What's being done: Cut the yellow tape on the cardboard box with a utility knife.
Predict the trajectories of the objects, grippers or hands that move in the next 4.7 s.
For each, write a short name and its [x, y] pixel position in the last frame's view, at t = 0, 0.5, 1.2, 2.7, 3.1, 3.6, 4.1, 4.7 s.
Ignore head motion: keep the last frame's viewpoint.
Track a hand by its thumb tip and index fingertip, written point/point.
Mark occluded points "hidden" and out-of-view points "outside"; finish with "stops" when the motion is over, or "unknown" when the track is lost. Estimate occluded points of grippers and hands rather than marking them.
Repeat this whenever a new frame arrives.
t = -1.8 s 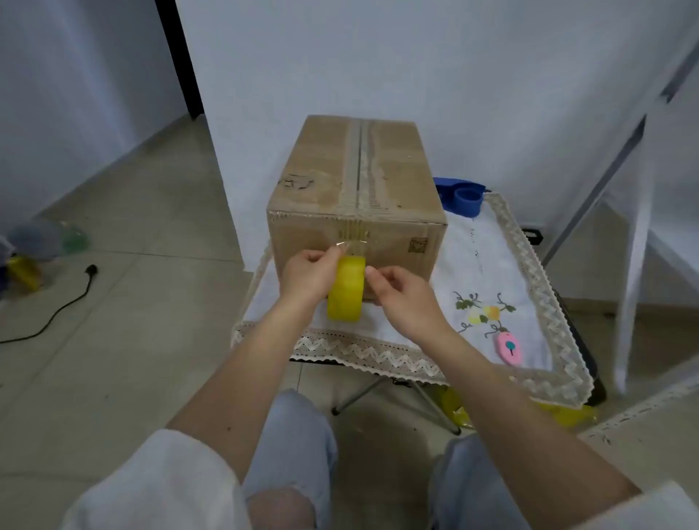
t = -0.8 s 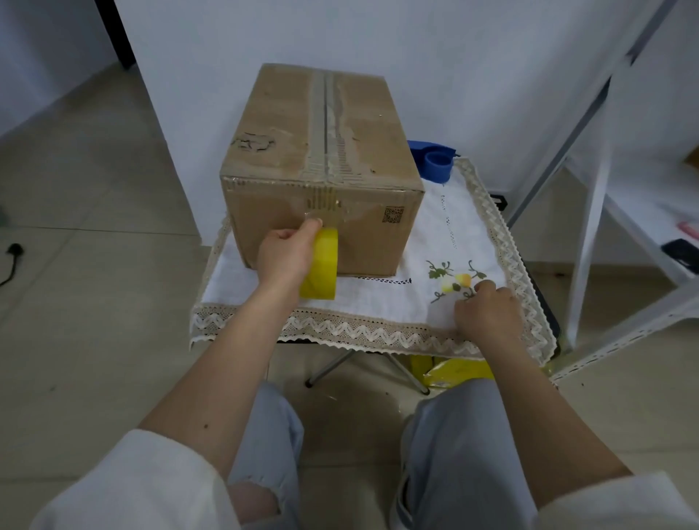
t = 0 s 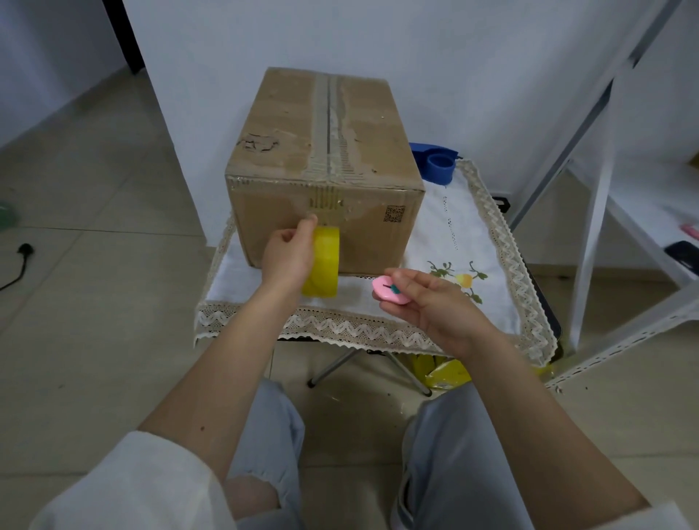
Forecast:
small pink utility knife: [391, 290] [377, 284] [366, 223] [322, 219] [318, 218] [314, 217] [317, 215] [357, 219]
left hand: [310, 212]/[306, 232] [315, 217]/[308, 236] [314, 219]/[315, 223] [316, 226]/[312, 226] [314, 224]/[313, 226] [308, 221]/[311, 225] [307, 222]/[313, 225] [300, 225]/[306, 226]
right hand: [393, 277]/[382, 277] [377, 285]/[364, 273] [362, 225]/[358, 211] [321, 218]/[322, 213] [319, 218]/[322, 213] [327, 223]/[327, 217] [342, 232]/[338, 226] [354, 220]/[354, 215]

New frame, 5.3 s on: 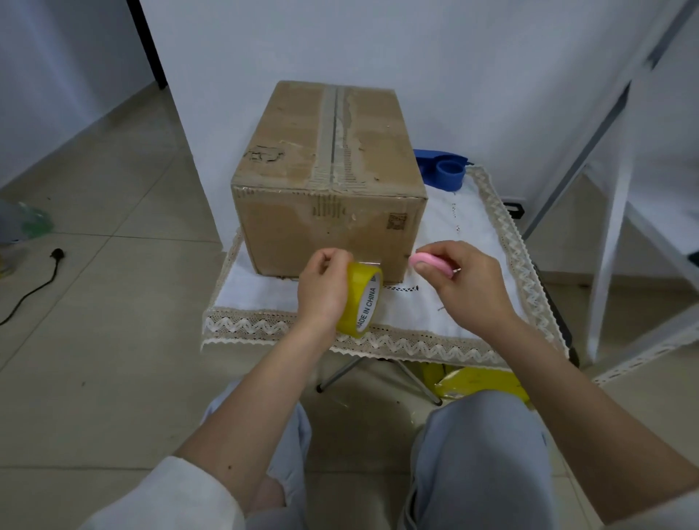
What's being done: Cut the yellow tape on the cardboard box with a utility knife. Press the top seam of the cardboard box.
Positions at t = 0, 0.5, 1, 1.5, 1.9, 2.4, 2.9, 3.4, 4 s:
yellow tape roll: [359, 298] [418, 300] [435, 301] [422, 299] [415, 304] stops
small pink utility knife: [431, 263] [468, 282] [479, 285] stops
left hand: [346, 253]/[353, 257] [428, 270]/[432, 262] [450, 304]/[460, 281] [446, 334]/[450, 299] [401, 268]/[402, 246] [299, 208]/[300, 175] [320, 190]/[326, 172] [323, 195]/[329, 177] [326, 217]/[326, 180]
right hand: [417, 263]/[415, 255] [468, 280]/[465, 271] [477, 281]/[481, 267] [472, 273]/[468, 281] [448, 252]/[449, 257] [392, 190]/[412, 172] [337, 193]/[335, 177] [335, 195]/[339, 181] [330, 210]/[339, 185]

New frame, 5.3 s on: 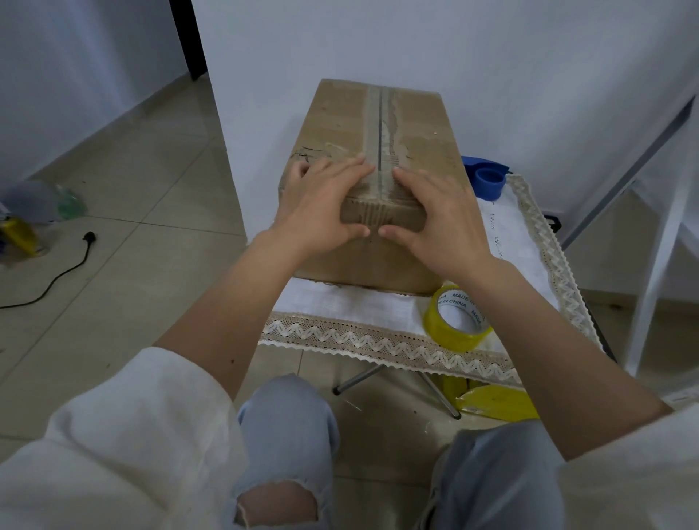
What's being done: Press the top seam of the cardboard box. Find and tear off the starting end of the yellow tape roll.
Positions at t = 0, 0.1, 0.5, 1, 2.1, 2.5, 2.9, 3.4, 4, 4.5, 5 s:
yellow tape roll: [458, 317] [458, 317] [458, 317] [458, 317] [458, 317] [458, 317] [458, 317] [475, 314] [477, 309] [484, 290] [482, 291]
left hand: [374, 229]/[374, 159] [374, 229]/[375, 159] [373, 225]/[375, 164] [371, 227]/[372, 165] [376, 224]/[375, 167] [366, 217]/[376, 166] [413, 250]/[434, 239] [511, 323]/[487, 295] [492, 329]/[504, 278] [501, 306]/[498, 262] [497, 304]/[492, 259]
right hand: [379, 229]/[396, 171] [376, 225]/[394, 161] [370, 214]/[380, 175] [372, 222]/[388, 188] [379, 233]/[400, 184] [398, 224]/[402, 183] [491, 224]/[495, 197] [496, 267]/[488, 268] [511, 272]/[495, 275] [525, 267]/[502, 265] [507, 281]/[500, 268]

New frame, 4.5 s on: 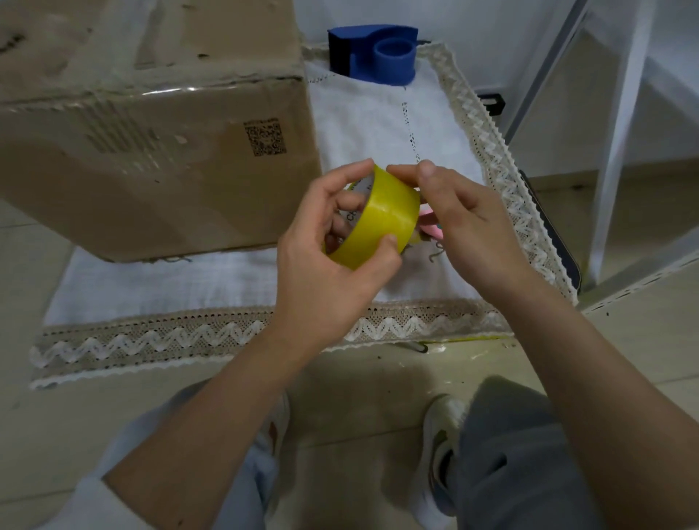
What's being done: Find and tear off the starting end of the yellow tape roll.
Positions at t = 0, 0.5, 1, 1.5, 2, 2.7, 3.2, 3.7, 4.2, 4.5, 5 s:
yellow tape roll: [374, 216] [372, 219] [369, 223] [384, 186] [382, 184] stops
left hand: [392, 237]/[370, 166] [390, 235]/[365, 164] [384, 245]/[367, 170] [395, 228]/[352, 153] [408, 223]/[348, 138] [408, 221]/[357, 145] [418, 220]/[356, 152] [420, 223]/[363, 153] [415, 224]/[358, 157] [417, 225]/[361, 160] [418, 228]/[364, 163]
right hand: [421, 165]/[390, 171] [399, 195]/[384, 176] [391, 205]/[388, 199] [425, 153]/[404, 201] [409, 175]/[383, 159] [418, 198]/[380, 148] [419, 183]/[382, 143] [409, 160]/[383, 150] [410, 179]/[384, 147] [419, 184]/[382, 151] [424, 198]/[385, 154]

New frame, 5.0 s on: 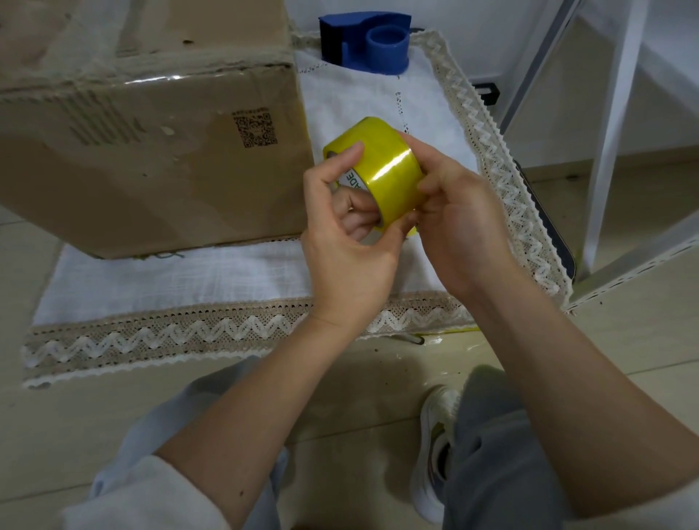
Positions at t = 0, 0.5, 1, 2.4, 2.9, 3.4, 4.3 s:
left hand: [413, 220]/[358, 154] [414, 220]/[356, 152] [417, 221]/[359, 156] [402, 208]/[366, 128] [401, 196]/[340, 124] [402, 196]/[337, 134] [396, 197]/[342, 130]
right hand: [420, 189]/[379, 145] [417, 197]/[381, 143] [410, 192]/[379, 148] [425, 174]/[426, 178] [405, 169]/[406, 152] [409, 170]/[408, 173] [407, 169]/[403, 171]

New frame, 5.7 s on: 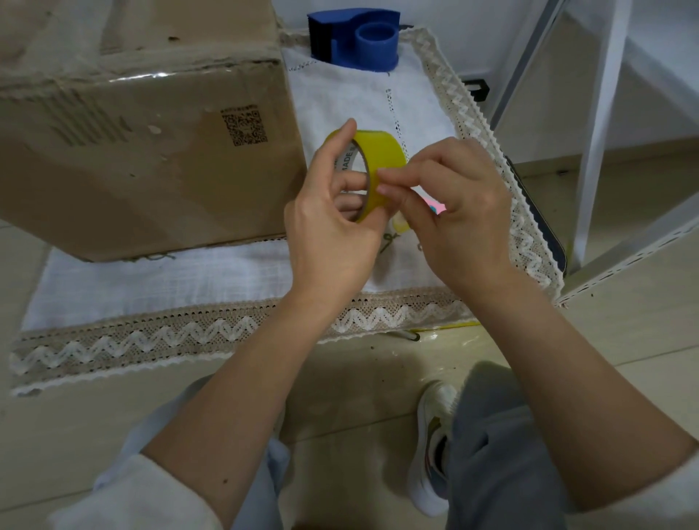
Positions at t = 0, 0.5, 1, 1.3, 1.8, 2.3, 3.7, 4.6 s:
yellow tape roll: [366, 177] [378, 187] [375, 200] [372, 203] [370, 197] [368, 196] [380, 219] [382, 223]
left hand: [392, 194]/[347, 124] [407, 191]/[363, 142] [393, 184]/[387, 149] [385, 182]/[387, 168] [377, 183]/[374, 138] [379, 183]/[367, 144] [362, 162]/[374, 164] [363, 163]/[378, 161]
right hand: [392, 169]/[392, 167] [414, 153]/[411, 157] [410, 157]/[407, 157] [400, 160]/[440, 87] [403, 158]/[394, 160] [404, 158]/[396, 163] [397, 162]/[431, 132] [397, 178]/[395, 147]

